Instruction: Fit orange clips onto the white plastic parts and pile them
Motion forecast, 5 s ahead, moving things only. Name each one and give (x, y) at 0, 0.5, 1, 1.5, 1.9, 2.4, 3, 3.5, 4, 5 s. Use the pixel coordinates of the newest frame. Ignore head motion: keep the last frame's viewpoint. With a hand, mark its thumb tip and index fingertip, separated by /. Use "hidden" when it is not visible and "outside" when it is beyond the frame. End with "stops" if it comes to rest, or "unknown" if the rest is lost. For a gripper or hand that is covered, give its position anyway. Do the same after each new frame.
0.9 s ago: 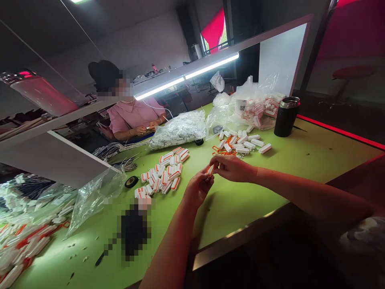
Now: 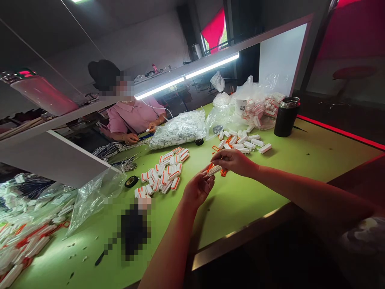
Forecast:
white plastic part: (214, 170) (211, 171) (212, 170) (212, 169) (209, 169) (209, 169) (211, 167) (210, 167) (208, 170) (218, 178)
left hand: (206, 174)/(210, 165) (205, 171)/(209, 165) (205, 171)/(210, 166) (207, 175)/(211, 166) (204, 174)/(206, 166) (204, 174)/(206, 166) (208, 173)/(208, 164) (207, 173)/(205, 162) (205, 173)/(205, 164) (214, 181)/(218, 170)
right hand: (212, 163)/(213, 162) (213, 166)/(215, 164) (213, 165)/(215, 164) (214, 164)/(215, 164) (216, 164)/(218, 163) (218, 163)/(218, 165) (220, 163)/(214, 159) (218, 165)/(216, 166) (217, 168)/(215, 169) (214, 173)/(216, 173)

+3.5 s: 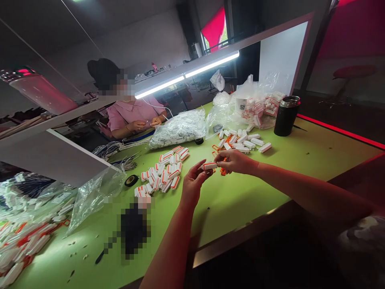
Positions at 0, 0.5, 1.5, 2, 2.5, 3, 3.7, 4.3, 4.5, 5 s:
white plastic part: (210, 166) (208, 169) (218, 177) (207, 169) (209, 168) (208, 168) (211, 169) (208, 169) (184, 168) hidden
orange clip: (210, 165) (208, 167) (208, 169) (207, 169) (209, 169) (208, 169) (211, 170) (210, 167) (185, 168) hidden
white plastic part: (265, 147) (265, 147) (265, 147) (265, 147) (265, 147) (265, 147) (265, 147) (265, 147) (262, 148) (255, 152)
left hand: (207, 172)/(205, 161) (204, 172)/(205, 163) (214, 180)/(218, 169) (204, 173)/(205, 165) (208, 175)/(205, 168) (207, 174)/(205, 168) (209, 172)/(208, 170) (205, 170)/(204, 169) (184, 168)/(181, 167) (169, 174)/(168, 173)
right hand: (218, 165)/(216, 165) (217, 167)/(215, 168) (214, 172)/(216, 172) (216, 172)/(213, 168) (217, 168)/(213, 166) (215, 167)/(213, 165) (219, 166)/(216, 168) (221, 162)/(222, 165) (247, 147)/(252, 145) (254, 154)/(257, 151)

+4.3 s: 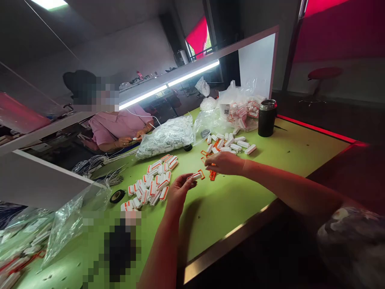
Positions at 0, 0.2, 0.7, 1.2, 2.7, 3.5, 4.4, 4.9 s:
white plastic part: (196, 176) (172, 177) hidden hidden hidden hidden hidden hidden
orange clip: (199, 174) (174, 177) hidden hidden hidden hidden hidden hidden
white plastic part: (250, 149) (247, 151) (241, 155) (199, 175) (197, 173) stops
left hand: (193, 177)/(193, 176) (172, 177)/(170, 176) (158, 185)/(157, 184) (197, 176)/(202, 173) (190, 174)/(194, 172) (195, 179)/(196, 171) stops
right hand: (209, 168)/(210, 170) (234, 150)/(238, 148) (242, 156)/(244, 153) (202, 174)/(200, 172) (198, 173)/(202, 175) (201, 170)/(206, 171) (206, 167)/(207, 168) (206, 167)/(206, 168)

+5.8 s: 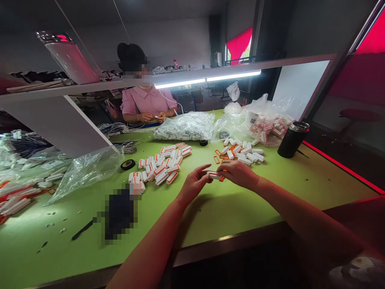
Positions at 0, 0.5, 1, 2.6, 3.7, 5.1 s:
white plastic part: (214, 175) (217, 179) (217, 180) (211, 170) (176, 171) hidden
white plastic part: hidden hidden hidden hidden (242, 158) (206, 173)
left hand: (211, 175)/(212, 166) (213, 177)/(213, 165) (215, 180)/(216, 174) (207, 176)/(206, 170) (176, 172)/(176, 168) (203, 172)/(206, 168)
right hand: (219, 172)/(218, 175) (216, 174)/(217, 177) (216, 175)/(218, 177) (220, 171)/(216, 165) (242, 161)/(247, 161) (226, 168)/(225, 170)

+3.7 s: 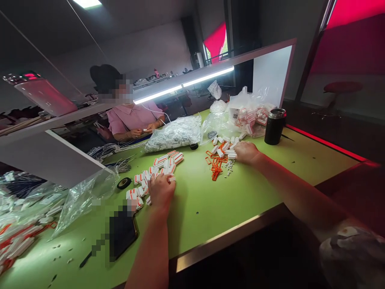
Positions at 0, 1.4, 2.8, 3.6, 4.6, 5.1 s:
white plastic part: (232, 153) (199, 175) (205, 174) (203, 174) (198, 171) (197, 172)
left hand: (171, 181)/(171, 176) (196, 175)/(198, 171) (201, 180)/(203, 171) (206, 178)/(204, 170) (196, 175)/(195, 170) (193, 175)/(193, 169)
right hand: (232, 157)/(238, 155) (217, 167)/(217, 168) (211, 165)/(212, 167) (207, 173)/(207, 174) (223, 165)/(224, 167) (214, 176)/(213, 177)

